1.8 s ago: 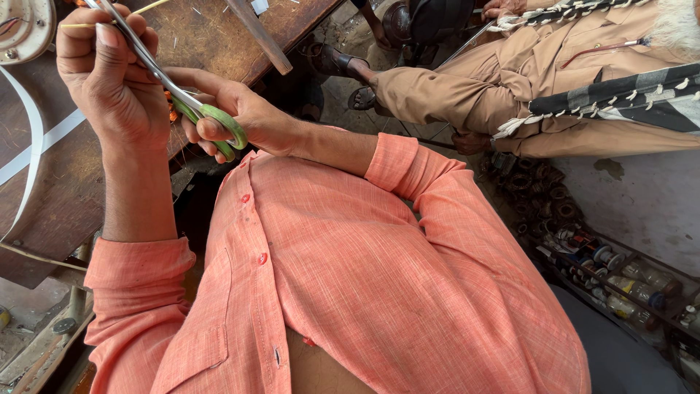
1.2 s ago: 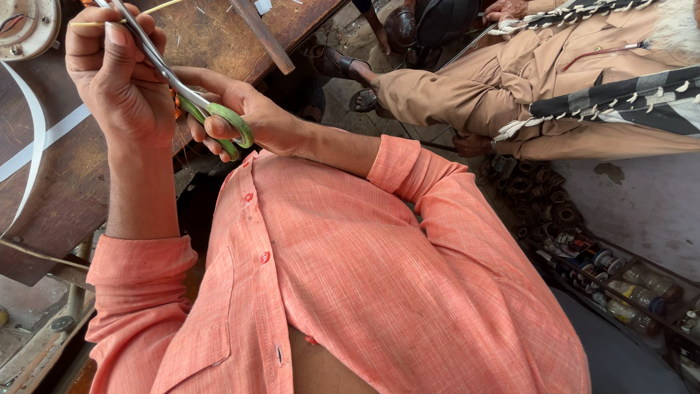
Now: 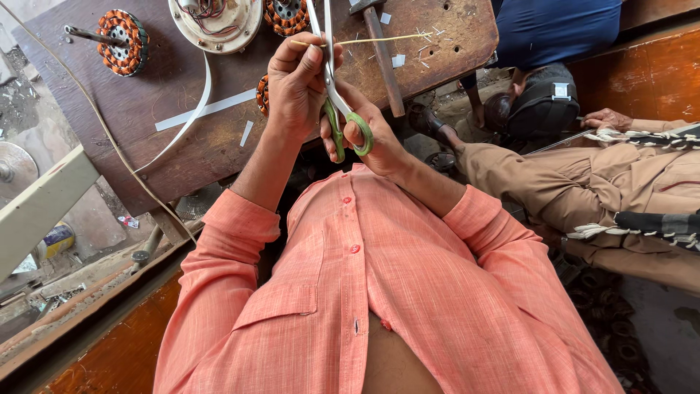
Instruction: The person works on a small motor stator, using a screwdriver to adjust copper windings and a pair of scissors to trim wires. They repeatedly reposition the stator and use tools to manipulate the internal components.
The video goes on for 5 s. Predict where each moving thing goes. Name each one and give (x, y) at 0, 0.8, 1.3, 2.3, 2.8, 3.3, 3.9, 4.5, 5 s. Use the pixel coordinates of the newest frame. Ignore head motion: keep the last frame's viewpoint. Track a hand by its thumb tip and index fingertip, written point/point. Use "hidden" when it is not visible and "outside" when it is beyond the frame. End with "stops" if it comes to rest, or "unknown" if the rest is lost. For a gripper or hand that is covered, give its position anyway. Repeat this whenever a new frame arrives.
green-handled scissors: (332, 93) (353, 105) (358, 99) (350, 100) (345, 113) (365, 110) (369, 102) (366, 106) (357, 110)
thin bamboo strip: (366, 41) (295, 26) (324, 57) (365, 59) (349, 67) (344, 65) (329, 64) (335, 56) (352, 64)
left hand: (313, 50)/(316, 44) (262, 28)/(276, 30) (311, 70)/(319, 67) (329, 79)/(332, 83) (331, 90)/(331, 92) (321, 79)/(324, 78) (319, 64)/(323, 60) (327, 72)/(333, 71) (327, 77)/(327, 79)
right hand: (356, 127)/(323, 77) (360, 129)/(344, 92) (345, 141)/(357, 81) (345, 144)/(348, 87) (339, 149)/(344, 97) (351, 148)/(369, 102) (360, 144)/(372, 93) (358, 142)/(365, 97) (354, 136)/(349, 97)

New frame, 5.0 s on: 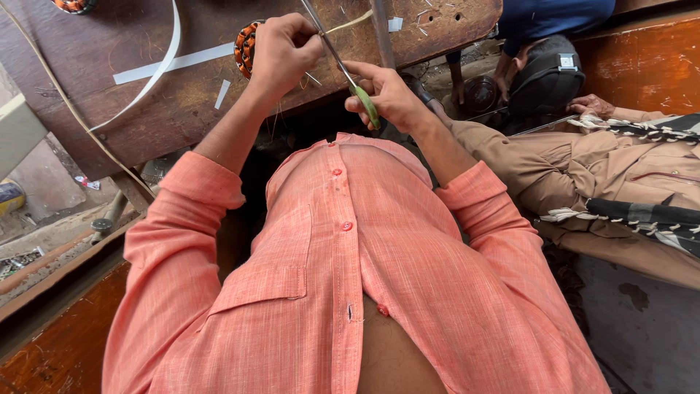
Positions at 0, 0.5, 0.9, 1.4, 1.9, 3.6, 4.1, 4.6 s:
green-handled scissors: (348, 77) (346, 76) (360, 69) (359, 68) (352, 75) (330, 10) stops
thin bamboo strip: (346, 24) outside (336, 20) (328, 32) (351, 30) hidden hidden hidden
left hand: (318, 37)/(318, 39) (302, 3)/(299, 11) (309, 16)/(313, 20) (320, 32)/(325, 34) (329, 34)/(331, 39) (362, 62)/(354, 50) (311, 111)/(303, 100) (141, 257)/(77, 238)
right hand: (345, 105)/(340, 62) (357, 110)/(344, 67) (347, 104)/(361, 55) (342, 110)/(361, 55) (349, 98)/(346, 61) unknown

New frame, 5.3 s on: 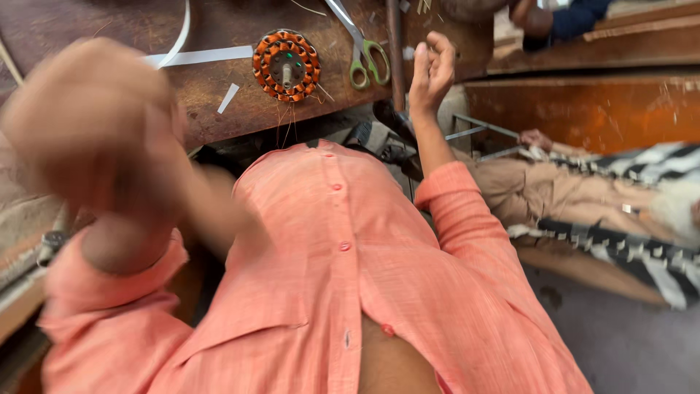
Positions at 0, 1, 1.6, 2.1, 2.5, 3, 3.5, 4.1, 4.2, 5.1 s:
copper-wound stator with lead wires: (287, 66) (287, 66) (287, 66) (302, 63) (324, 45) (367, 75) (401, 15) outside outside outside
copper-wound stator with shaft: outside outside outside outside outside outside (314, 30) (277, 105) (279, 95) (275, 78)
small green screwdriver: (320, 90) (320, 90) (320, 90) (320, 90) (320, 90) (320, 90) (320, 90) (320, 90) (320, 90) (330, 70)
left hand: (197, 174)/(163, 131) (226, 140)/(217, 138) (317, 110)/(320, 119) (295, 136)/(294, 141) (217, 139)/(227, 139) outside outside (230, 61)/(253, 67) (238, 43)/(261, 54) (287, 70)/(271, 56)
right hand: (421, 33)/(433, 19) (371, 85)/(371, 78) (334, 88)/(337, 86) (307, 79)/(298, 61) (321, 46)/(327, 33) (397, 60)/(395, 55) outside outside outside (320, 77)/(326, 66)

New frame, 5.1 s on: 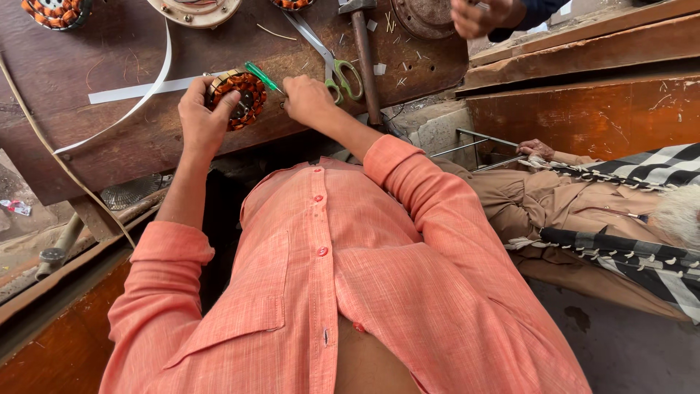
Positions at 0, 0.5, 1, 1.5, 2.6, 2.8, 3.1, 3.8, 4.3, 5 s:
copper-wound stator with shaft: (237, 98) (271, 104) (271, 100) (265, 97) (271, 100) (267, 103) (265, 101) (274, 97) stops
small green screwdriver: (270, 84) (326, 58) (281, 47) (280, 47) (308, 43) (295, 50) (296, 49) (296, 49) (296, 49) hidden
small white insulation paper piece: (380, 69) (380, 69) (380, 69) (380, 69) (380, 69) (380, 69) (383, 77) (390, 97) (350, 95) (341, 101)
left hand: (241, 89)/(226, 78) (280, 92)/(268, 76) (287, 88)/(272, 65) (284, 83)/(270, 65) (287, 90)/(284, 63) (279, 95)/(276, 69) (270, 98)/(259, 69) (257, 89)/(247, 76) (347, 103)/(348, 94) (337, 106)/(341, 99)
right hand: (274, 94)/(280, 83) (304, 60)/(308, 51) (268, 51)/(276, 34) (262, 55)/(270, 44) (273, 56)/(275, 51) (283, 53)/(283, 39) (366, 42)/(363, 28) (390, 98)/(383, 89) (362, 97)/(359, 89) (348, 101)/(343, 89)

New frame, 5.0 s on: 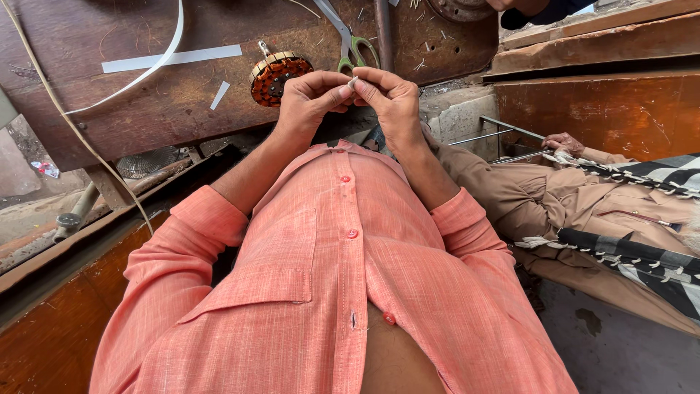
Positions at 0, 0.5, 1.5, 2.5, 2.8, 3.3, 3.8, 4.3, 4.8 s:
green-handled scissors: (347, 36) (347, 37) (353, 75) (335, 76) (357, 40) (370, 27) (332, 72) (330, 63) (330, 31)
small white insulation paper piece: (352, 83) (340, 72) (288, 33) (319, 30) (326, 62) (339, 60) (316, 28) (318, 32) (299, 64)
left hand: (347, 88)/(352, 81) (338, 77)/(340, 68) (289, 32)/(295, 29) (312, 31)/(316, 24) (327, 65)/(330, 50) (332, 67)/(339, 57) (307, 31)/(311, 24) (309, 33)/(313, 26) (301, 64)/(302, 57)
right hand: (359, 83)/(356, 71) (348, 61)/(358, 26) (358, 104)/(344, 65) (324, 131)/(337, 49) (332, 97)/(361, 22) (348, 65)/(369, 7) (318, 138)/(328, 53) (316, 133)/(330, 45) (332, 64)/(329, 15)

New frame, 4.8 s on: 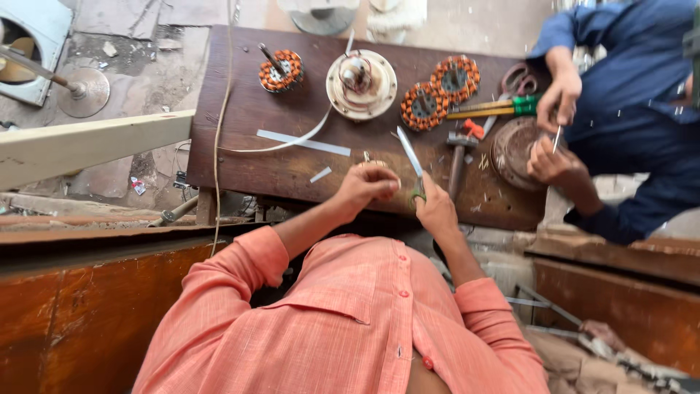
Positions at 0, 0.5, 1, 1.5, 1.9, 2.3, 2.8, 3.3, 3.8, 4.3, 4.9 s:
green-handled scissors: (419, 173) (416, 157) stops
small white insulation paper piece: (395, 185) (401, 199) (411, 185) (414, 180) (411, 176) (416, 176) (414, 178) (413, 179) (407, 174) (402, 168) (376, 156)
left hand: (396, 185)/(397, 182) (396, 205)/(398, 200) (403, 188)/(408, 185) (408, 183)/(411, 179) (405, 181)/(407, 176) (409, 179)/(411, 171) (410, 180)/(413, 174) (407, 178)/(410, 175) (390, 177)/(387, 171) (375, 168)/(370, 143) (371, 160)/(374, 148)
right hand: (414, 193)/(423, 164) (406, 194)/(399, 194) (416, 187)/(417, 177) (421, 180)/(418, 176) (417, 180)/(413, 174) (421, 176)/(417, 171) (419, 179)/(416, 173) (416, 185)/(413, 176) (407, 178)/(407, 173) (402, 151)/(401, 146) (378, 158)/(377, 151)

